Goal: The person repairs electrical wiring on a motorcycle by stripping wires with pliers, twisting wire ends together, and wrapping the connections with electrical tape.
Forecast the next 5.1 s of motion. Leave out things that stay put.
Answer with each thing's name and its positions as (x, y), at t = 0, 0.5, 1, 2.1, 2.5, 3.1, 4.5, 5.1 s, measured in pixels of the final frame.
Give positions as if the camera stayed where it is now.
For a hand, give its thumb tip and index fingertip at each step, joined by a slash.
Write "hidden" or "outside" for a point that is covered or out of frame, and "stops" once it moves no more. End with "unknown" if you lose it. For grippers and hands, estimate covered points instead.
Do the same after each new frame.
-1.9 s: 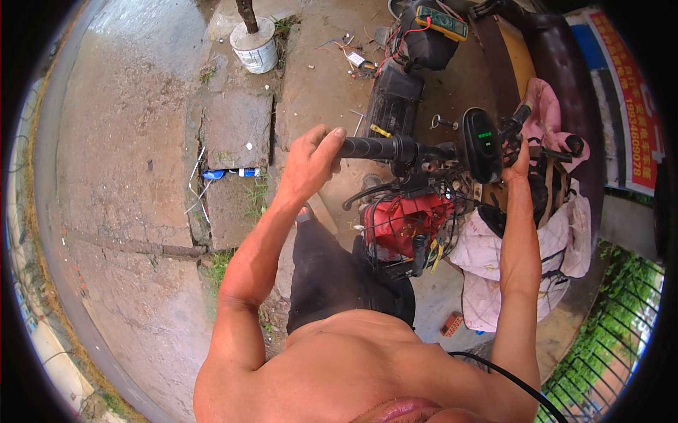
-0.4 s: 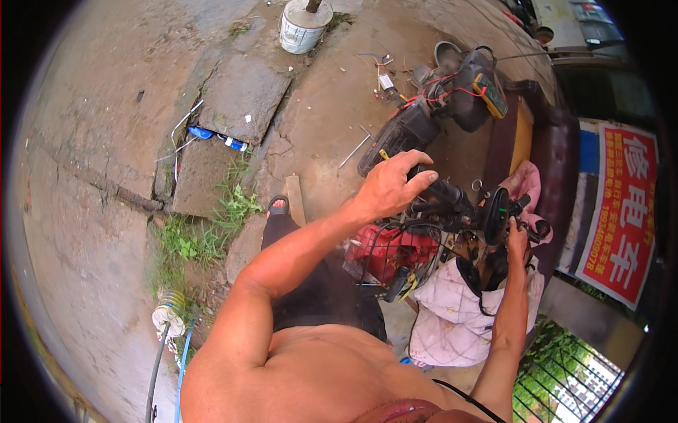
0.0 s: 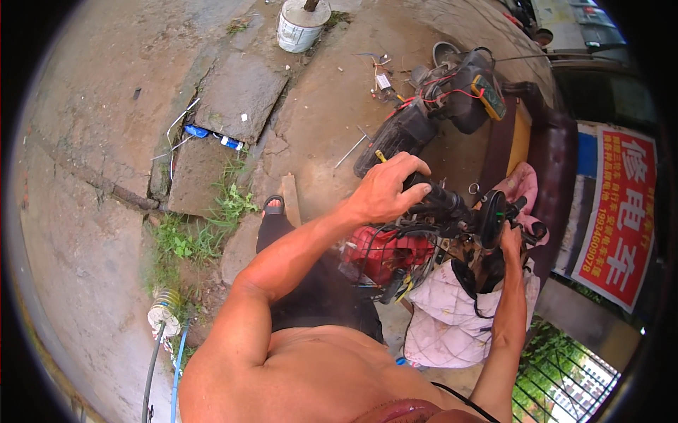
left hand: (427, 187)/(426, 170) (430, 175)/(414, 176) (430, 177)/(416, 177) (413, 200)/(430, 183) (414, 202)/(431, 183) (414, 202)/(431, 183) (427, 175)/(410, 181) (420, 196)/(428, 177)

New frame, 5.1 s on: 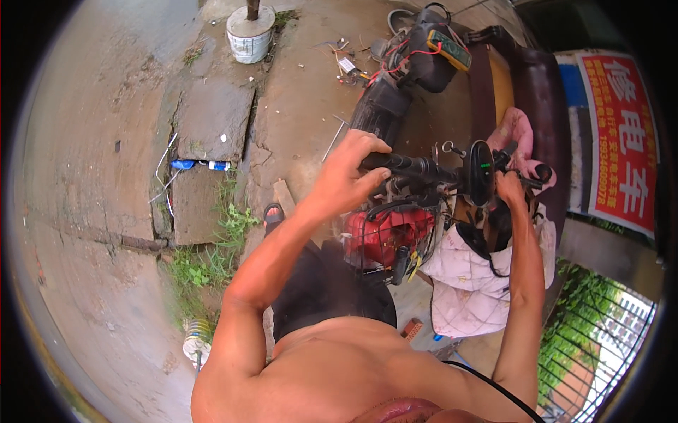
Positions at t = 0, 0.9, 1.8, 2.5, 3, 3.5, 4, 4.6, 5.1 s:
black throttle twist grip: (377, 162) (391, 165) (398, 163) (395, 164) (389, 164) (401, 161) stops
left hand: (383, 170)/(385, 149) (394, 163)/(381, 158) (399, 179)/(402, 160) (397, 181)/(404, 164) (412, 171)/(390, 169) (403, 177)/(407, 158) (405, 178)/(407, 160) (406, 173)/(407, 161) (409, 177)/(397, 161)
right hand: (499, 170)/(507, 179) (496, 172)/(504, 179) (493, 170)/(504, 175) (491, 170)/(506, 174) (491, 170)/(505, 173) (510, 174)/(512, 178) (448, 128)/(442, 122) (444, 133)/(435, 129) (443, 134)/(435, 130)

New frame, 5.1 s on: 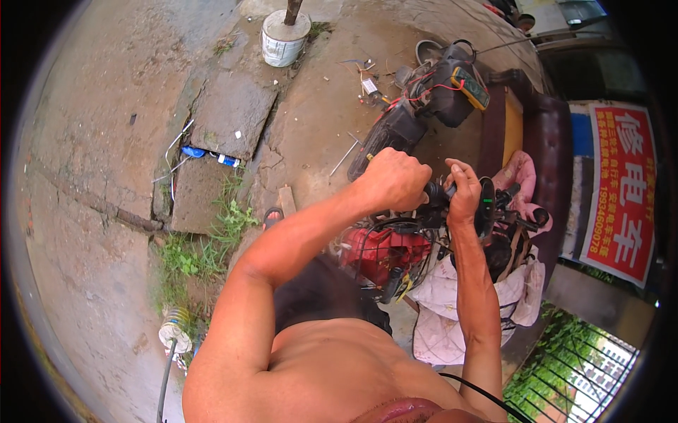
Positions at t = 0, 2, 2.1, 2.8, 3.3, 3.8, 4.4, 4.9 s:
left hand: (419, 200)/(411, 184) (414, 198)/(411, 177) (414, 198)/(412, 178) (407, 195)/(408, 175) (408, 194)/(410, 176) (410, 187)/(398, 178) (405, 192)/(409, 173) (406, 192)/(409, 173)
right hand: (455, 165)/(448, 161) (447, 162)/(441, 160) stops

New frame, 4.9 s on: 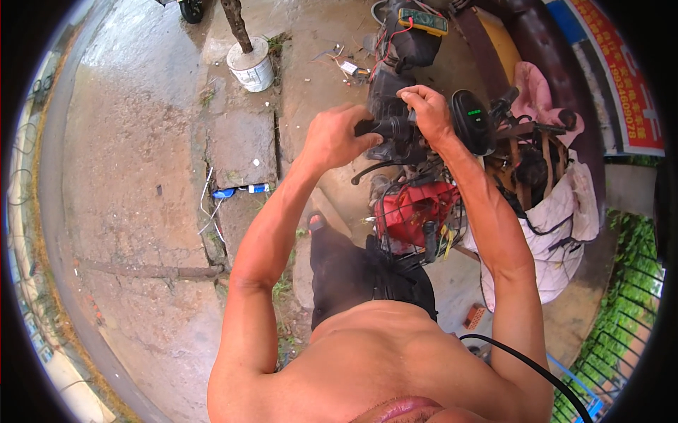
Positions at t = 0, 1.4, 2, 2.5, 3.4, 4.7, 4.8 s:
black throttle twist grip: (364, 129) (365, 131) (370, 117) (382, 87) (397, 99) (376, 128) (376, 128)
left hand: (375, 140)/(368, 121) (375, 144)/(367, 124) (362, 163)/(356, 144) (332, 130)/(329, 143) (365, 49)/(359, 61) (434, 171)/(434, 176) (434, 172)/(434, 177)
right hand: (404, 93)/(401, 97) (410, 98)/(403, 96) (408, 113)/(405, 109) (399, 113)/(397, 105) (390, 44)/(403, 53) (366, 126)/(362, 143) (367, 126)/(363, 143)

